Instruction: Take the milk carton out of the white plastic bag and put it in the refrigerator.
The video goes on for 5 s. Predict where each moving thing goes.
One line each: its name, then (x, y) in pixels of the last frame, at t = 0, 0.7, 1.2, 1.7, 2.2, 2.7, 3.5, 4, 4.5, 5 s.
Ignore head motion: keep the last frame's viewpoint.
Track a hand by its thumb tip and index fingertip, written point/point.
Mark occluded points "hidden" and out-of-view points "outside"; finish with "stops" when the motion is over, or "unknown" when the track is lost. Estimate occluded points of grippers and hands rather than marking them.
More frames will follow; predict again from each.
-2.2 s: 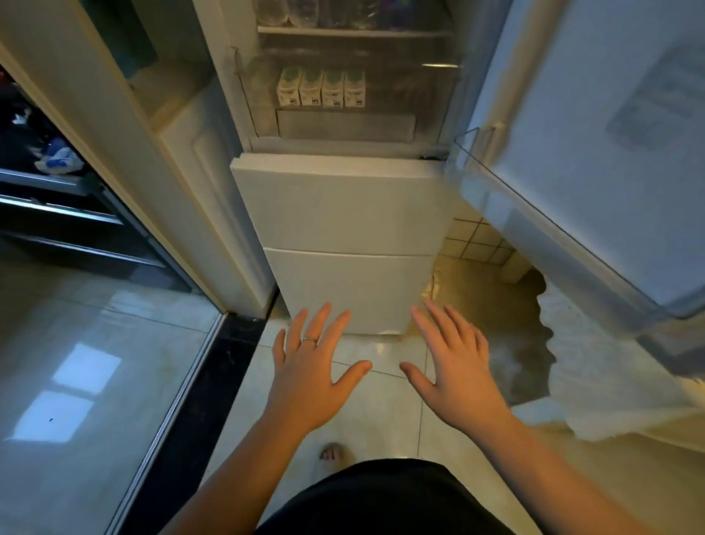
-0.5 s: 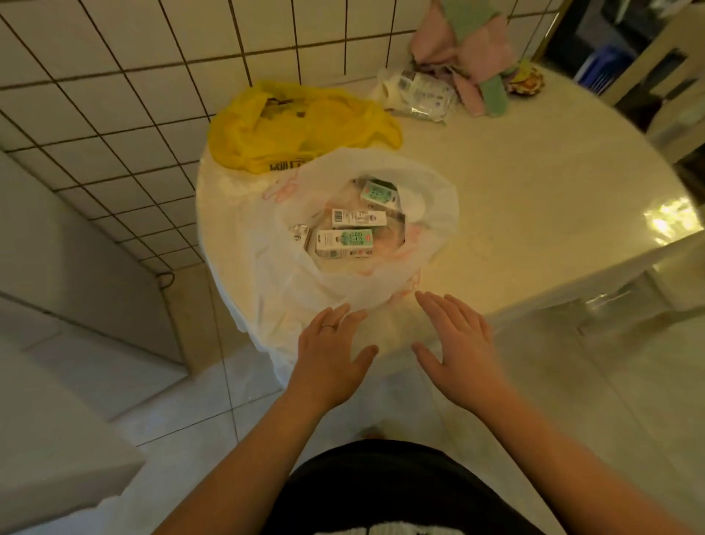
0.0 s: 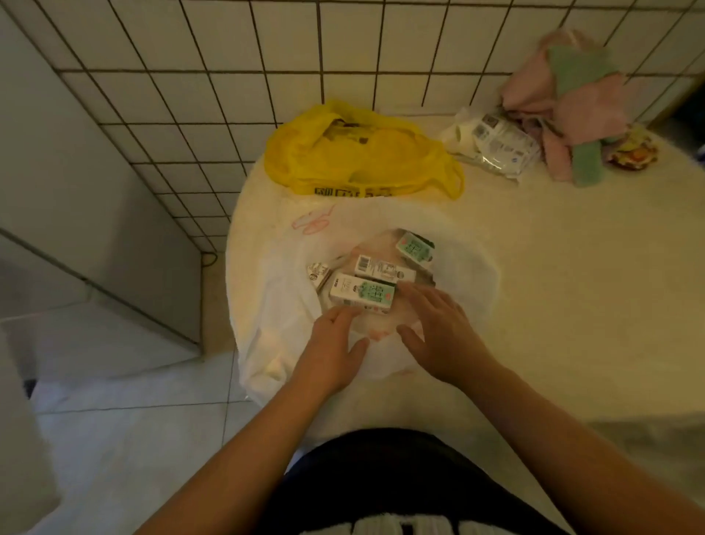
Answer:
green and white milk carton: (362, 291) (370, 293) (369, 304) (348, 296) (320, 340) outside outside outside outside outside
green and white milk carton: (384, 270) (374, 268) (379, 265) (391, 267) (389, 301) (313, 460) outside outside outside outside
left hand: (366, 338)/(359, 308) (350, 297)/(346, 271) (357, 315)/(340, 291) (352, 313)/(330, 295) (313, 358)/(320, 340) outside outside outside outside outside
right hand: (399, 328)/(400, 283) (397, 294)/(384, 261) (401, 272)/(394, 257) (405, 271)/(399, 270) (390, 328)/(378, 300) (323, 486)/(297, 461) outside outside outside outside

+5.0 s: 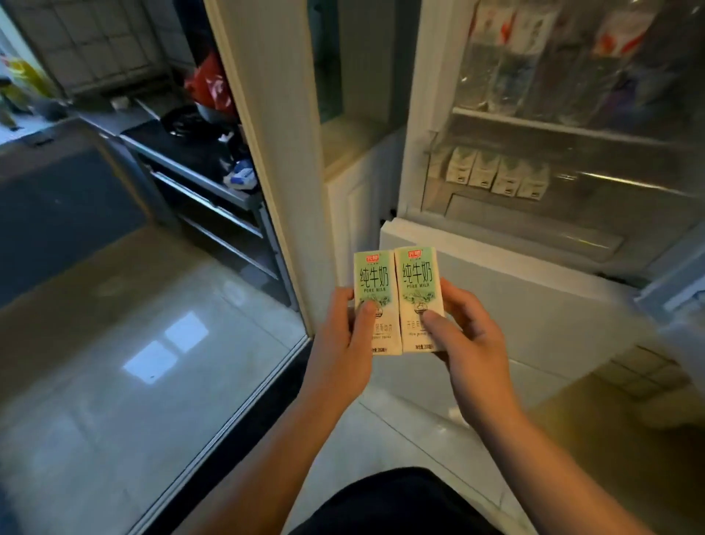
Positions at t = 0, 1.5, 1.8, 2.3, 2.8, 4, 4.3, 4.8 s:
green and white milk carton: (377, 302) (535, 183) (562, 199) (567, 215) (566, 219) (556, 189) (562, 182) (550, 182)
green and white milk carton: (420, 299) (575, 192) (601, 206) (598, 226) (593, 222) (584, 198) (587, 200) (575, 187)
left hand: (371, 301)/(372, 299) (540, 154)/(538, 172) (562, 168)/(561, 185) (562, 191)/(559, 200) (563, 216)/(567, 191) (553, 185)/(536, 184) (553, 177)/(527, 182) (537, 122)/(525, 119)
right hand: (429, 311)/(429, 281) (585, 143)/(576, 169) (597, 169)/(594, 184) (601, 202)/(604, 207) (600, 213)/(604, 218) (589, 189)/(590, 186) (574, 170)/(570, 164) (555, 145)/(579, 103)

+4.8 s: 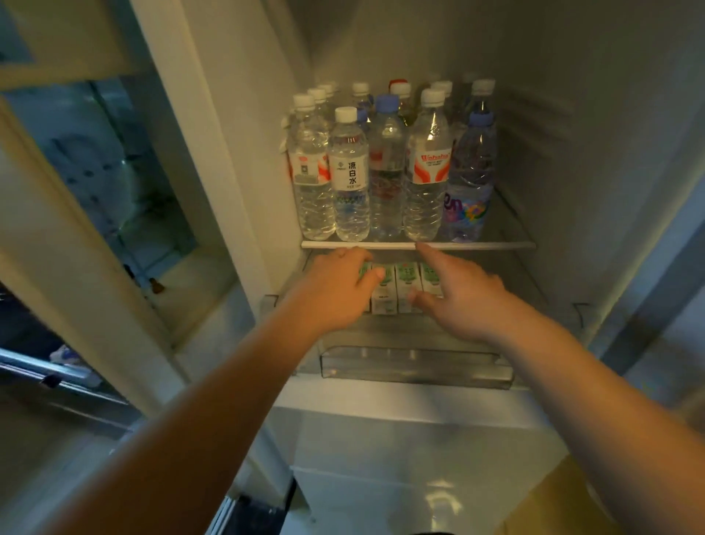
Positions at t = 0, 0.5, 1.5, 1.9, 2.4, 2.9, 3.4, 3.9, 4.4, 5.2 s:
left hand: (381, 267)/(371, 258) outside/(358, 427) unknown
right hand: (407, 290)/(416, 238) outside/(465, 452) unknown

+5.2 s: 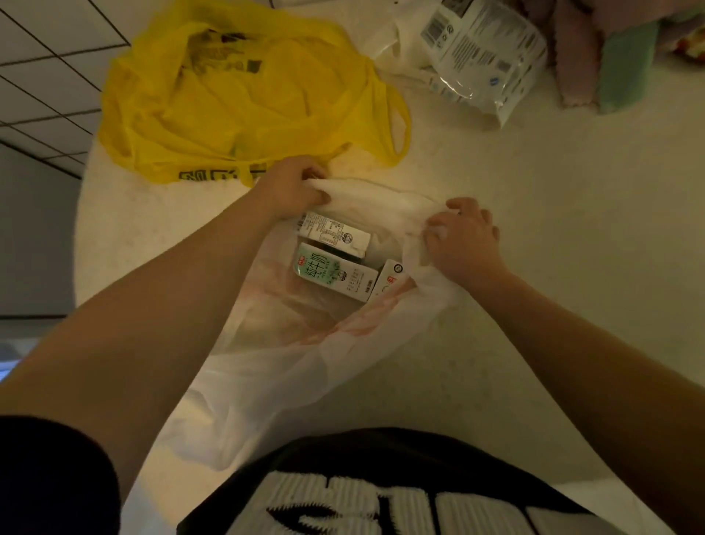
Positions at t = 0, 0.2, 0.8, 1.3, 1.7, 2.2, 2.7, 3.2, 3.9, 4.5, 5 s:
white plastic bag: (319, 303) (313, 302) (303, 299) (303, 299) (303, 299) (303, 299) (303, 299) hidden hidden hidden hidden
green and white milk carton: (335, 234) (335, 234) (329, 230) (302, 230) (223, 299) (144, 486) outside outside outside outside outside
green and white milk carton: (335, 271) (335, 271) (327, 270) (317, 274) (330, 311) (265, 423) outside outside outside outside outside
left hand: (331, 197)/(326, 177) (320, 212)/(323, 181) (301, 238)/(310, 218) (280, 245)/(272, 220) (204, 328)/(201, 329) outside/(177, 485) outside outside outside outside outside
right hand: (429, 230)/(427, 219) (402, 224)/(397, 197) (351, 299)/(348, 269) (348, 291)/(333, 260) (347, 341)/(346, 309) (261, 489)/(253, 428) outside outside outside outside outside

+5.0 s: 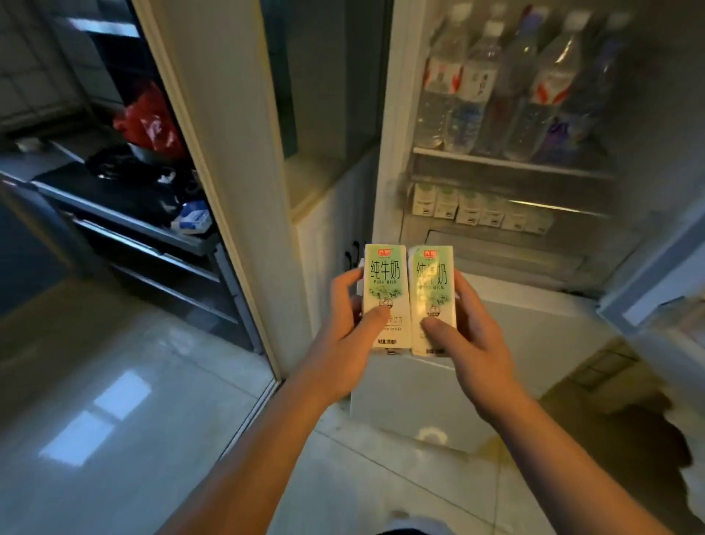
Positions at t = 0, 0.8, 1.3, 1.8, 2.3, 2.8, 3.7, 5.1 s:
green and white milk carton: (387, 297) (465, 112) (455, 179) (442, 218) (436, 221) (417, 221) stops
green and white milk carton: (432, 300) (496, 128) (481, 189) (465, 226) (461, 231) (441, 226) stops
left hand: (382, 305)/(370, 270) (459, 105)/(454, 96) (450, 167)/(452, 188) (439, 216)/(439, 226) (438, 222)/(435, 205) (427, 224)/(433, 205) (461, 168)/(455, 165) outside
right hand: (427, 318)/(439, 265) (495, 117)/(497, 106) (479, 170)/(478, 194) (462, 220)/(467, 233) (463, 224)/(468, 238) (459, 214)/(447, 222) (484, 173)/(479, 162) outside

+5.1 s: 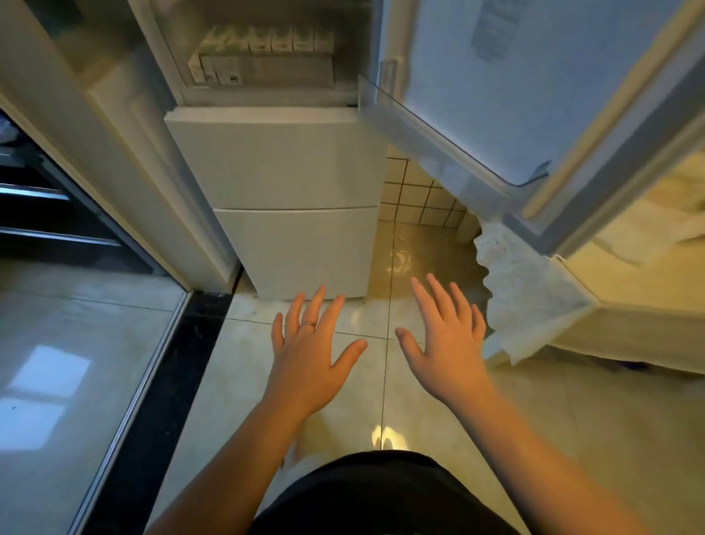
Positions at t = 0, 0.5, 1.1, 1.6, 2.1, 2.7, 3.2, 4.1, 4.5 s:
white plastic bag: (661, 215) (661, 215) (661, 215) (661, 215) (661, 215) (656, 200) (672, 202) (684, 219) (693, 220)
green and white milk carton: hidden hidden hidden (616, 186) (616, 186) (607, 190) (645, 184) (685, 192) (693, 187)
left hand: (362, 337)/(340, 293) (532, 415)/(510, 363) outside/(679, 300) (704, 266)/(688, 247) (691, 200)/(675, 190) (613, 203)/(589, 194) (642, 190)/(624, 187) (682, 200)/(671, 189) (699, 194)/(682, 187)
right hand: (397, 326)/(415, 278) (562, 403)/(578, 359) outside outside outside outside outside outside outside

